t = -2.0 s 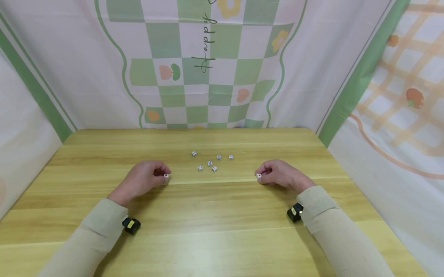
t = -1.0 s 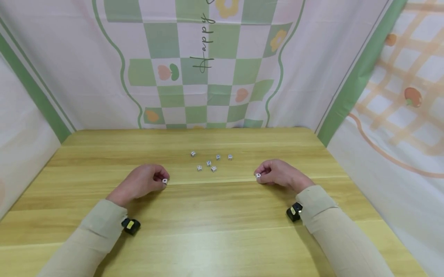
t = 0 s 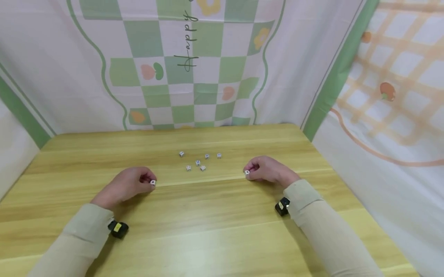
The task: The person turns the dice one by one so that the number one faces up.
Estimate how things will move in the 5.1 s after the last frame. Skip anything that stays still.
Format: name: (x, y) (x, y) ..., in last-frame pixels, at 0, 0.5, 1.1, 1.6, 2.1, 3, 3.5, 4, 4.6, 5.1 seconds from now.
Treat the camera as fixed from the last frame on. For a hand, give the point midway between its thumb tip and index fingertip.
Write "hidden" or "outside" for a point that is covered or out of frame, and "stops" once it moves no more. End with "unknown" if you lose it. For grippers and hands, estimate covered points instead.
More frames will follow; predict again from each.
right hand: (255, 175) (255, 175) (254, 174) (255, 174) (255, 174) (257, 163) (232, 164) (217, 167) (211, 170) (210, 170)

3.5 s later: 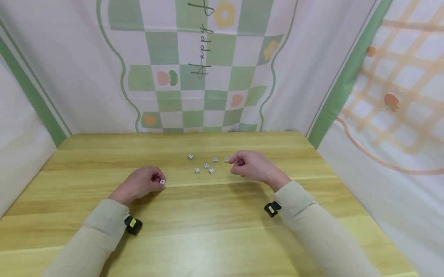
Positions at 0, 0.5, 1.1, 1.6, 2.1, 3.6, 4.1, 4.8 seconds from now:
right hand: (240, 167) (225, 169) (219, 172) (218, 172) (219, 174) (219, 177) stops

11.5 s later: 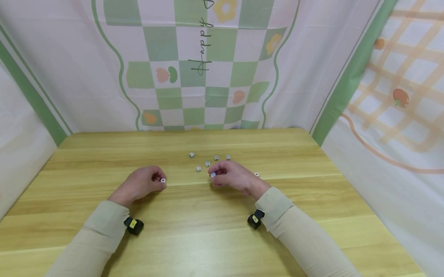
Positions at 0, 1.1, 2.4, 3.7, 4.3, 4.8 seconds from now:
small white die: (213, 175) (212, 175) (213, 176) (225, 177) (238, 176) (250, 173)
right hand: (219, 176) (218, 176) (220, 178) (231, 181) (246, 180) (256, 176)

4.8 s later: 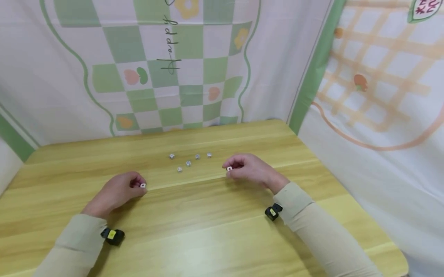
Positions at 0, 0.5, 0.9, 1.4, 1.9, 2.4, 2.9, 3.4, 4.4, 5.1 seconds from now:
small white die: (229, 168) (241, 166) (246, 164) (244, 167) (243, 168) stops
right hand: (235, 171) (249, 169) (253, 167) (253, 170) (251, 171) stops

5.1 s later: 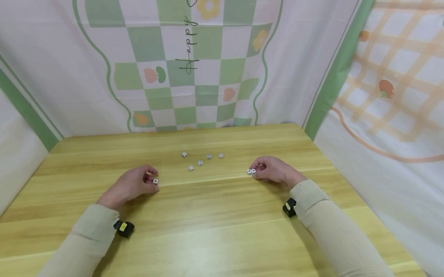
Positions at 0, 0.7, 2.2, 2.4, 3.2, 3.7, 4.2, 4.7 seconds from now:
small white die: (191, 168) (191, 168) (192, 169) (191, 170) (191, 175) (192, 177) stops
left hand: (169, 181) (184, 176) (203, 172) (204, 172) (201, 178) (203, 179) stops

